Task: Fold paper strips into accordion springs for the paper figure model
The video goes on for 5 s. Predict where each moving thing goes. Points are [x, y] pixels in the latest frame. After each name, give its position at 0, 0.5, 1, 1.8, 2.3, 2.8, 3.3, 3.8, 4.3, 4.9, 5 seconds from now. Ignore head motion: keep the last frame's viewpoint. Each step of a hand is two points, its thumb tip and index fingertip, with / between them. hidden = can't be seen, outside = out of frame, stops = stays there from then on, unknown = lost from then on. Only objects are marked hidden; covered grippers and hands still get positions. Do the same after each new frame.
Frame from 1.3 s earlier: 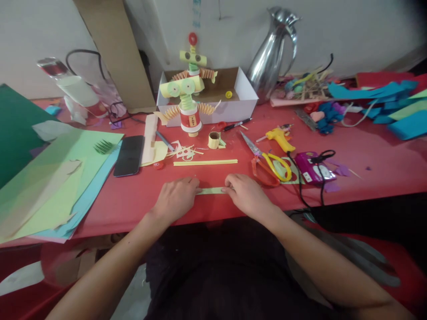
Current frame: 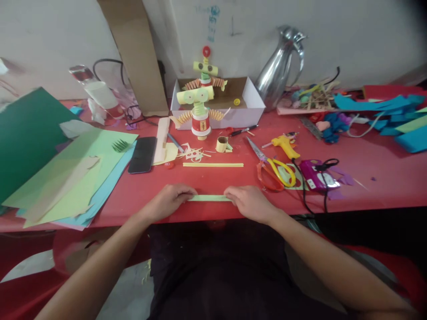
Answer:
folded light green paper strip: [210, 198] [184, 173] [174, 169] [187, 184] [192, 181] [193, 184] [192, 185] [188, 191] [205, 195] stops
yellow paper strip: [213, 164] [213, 164] [213, 164] [213, 164] [206, 167] [201, 181] [213, 171] [221, 168] stops
left hand: [192, 195]/[198, 198] [192, 177]/[192, 176] [184, 169]/[182, 173] [191, 176]/[189, 176] [191, 172]/[189, 174] [193, 174]/[194, 174] [191, 174]/[190, 175] [188, 183]/[187, 185] [194, 200]/[194, 193] [197, 200]/[201, 198] [197, 199]/[202, 198]
right hand: [229, 195]/[226, 199] [207, 179]/[205, 187] [186, 175]/[191, 183] [204, 182]/[206, 190] [214, 172]/[212, 171] [201, 183]/[203, 184] [217, 175]/[216, 176] [204, 201]/[204, 196] [222, 194]/[215, 198] [218, 197]/[219, 200] [218, 197]/[218, 201]

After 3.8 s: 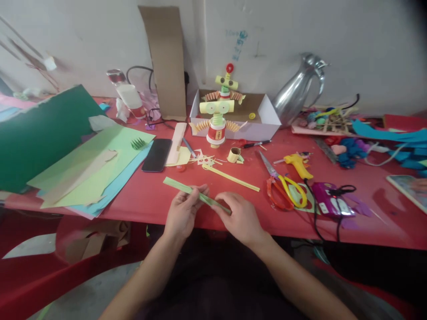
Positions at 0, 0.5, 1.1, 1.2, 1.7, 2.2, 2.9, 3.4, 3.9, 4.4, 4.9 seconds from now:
folded light green paper strip: [198, 196] [214, 202] [216, 201] [215, 201] [215, 198] [214, 197] [214, 197] [211, 198] [212, 197] [211, 197] [208, 198]
left hand: [200, 188]/[198, 189] [202, 206]/[204, 199] [205, 206]/[209, 205] [205, 205]/[209, 204] [204, 200]/[203, 201] [204, 196]/[197, 197] [202, 196]/[196, 199] [196, 194]/[195, 195] [212, 216]/[221, 200] [201, 216]/[200, 196] [184, 206]/[184, 200]
right hand: [213, 208]/[213, 203] [230, 204]/[223, 206] [227, 206]/[227, 209] [227, 207]/[225, 210] [228, 200]/[227, 204] [229, 198]/[230, 201] [231, 199]/[232, 201] [233, 198]/[230, 202] [232, 214]/[224, 201] [231, 216]/[224, 201] [224, 199]/[224, 196]

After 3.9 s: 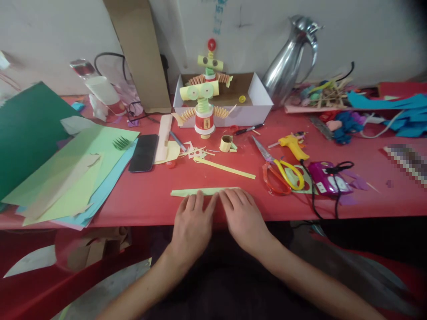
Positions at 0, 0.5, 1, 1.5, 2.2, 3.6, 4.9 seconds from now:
folded light green paper strip: [206, 191] [205, 192] [202, 192] [187, 176] [197, 177] [196, 183] [181, 164]
left hand: [207, 210]/[215, 193] [196, 212]/[192, 192] [177, 205]/[177, 198] [198, 175]/[196, 179] [175, 157]/[179, 161] [173, 160]/[167, 165] [193, 181]/[187, 176]
right hand: [228, 206]/[219, 193] [227, 208]/[218, 194] [218, 192]/[218, 188] [203, 189]/[206, 192] [211, 188]/[212, 190] [216, 206]/[216, 212] unknown

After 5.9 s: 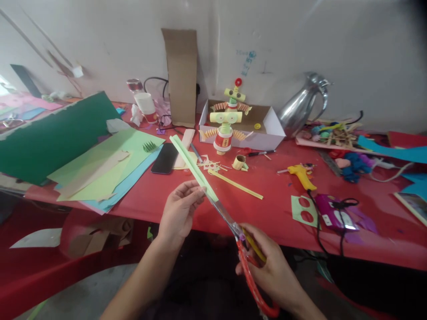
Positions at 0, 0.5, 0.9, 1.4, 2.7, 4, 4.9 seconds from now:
folded light green paper strip: [194, 169] [193, 168] [192, 168] [193, 169] [202, 176] [211, 184] [214, 190]
left hand: [205, 188]/[200, 184] [204, 188]/[199, 185] [204, 189]/[199, 185] [206, 191]/[200, 186] [206, 189]/[207, 193] [215, 194]/[212, 203] [216, 190]/[213, 198]
right hand: [239, 258]/[237, 228] [239, 257]/[236, 227] [239, 255]/[237, 228] [237, 256]/[238, 227] [239, 251]/[237, 227] [228, 248]/[229, 236] [230, 242]/[231, 237]

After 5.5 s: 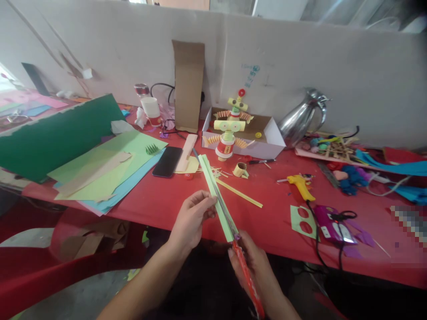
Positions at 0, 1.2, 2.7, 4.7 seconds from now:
folded light green paper strip: [216, 196] [220, 205] [226, 216] [228, 225]
left hand: [218, 197]/[213, 203] [218, 193]/[215, 201] [225, 204]/[219, 211] [222, 195]/[217, 203]
right hand: [229, 248]/[230, 249] [227, 249]/[227, 239] unknown

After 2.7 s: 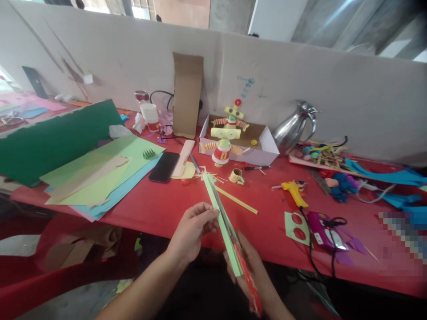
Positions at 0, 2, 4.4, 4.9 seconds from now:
folded light green paper strip: [222, 222] [224, 231] [207, 191] [209, 202]
scissors with red and yellow handles: hidden [236, 247] [273, 202] [273, 202]
left hand: [220, 210]/[214, 217] [217, 201]/[213, 209] [195, 183]/[190, 183] [199, 203]/[198, 203]

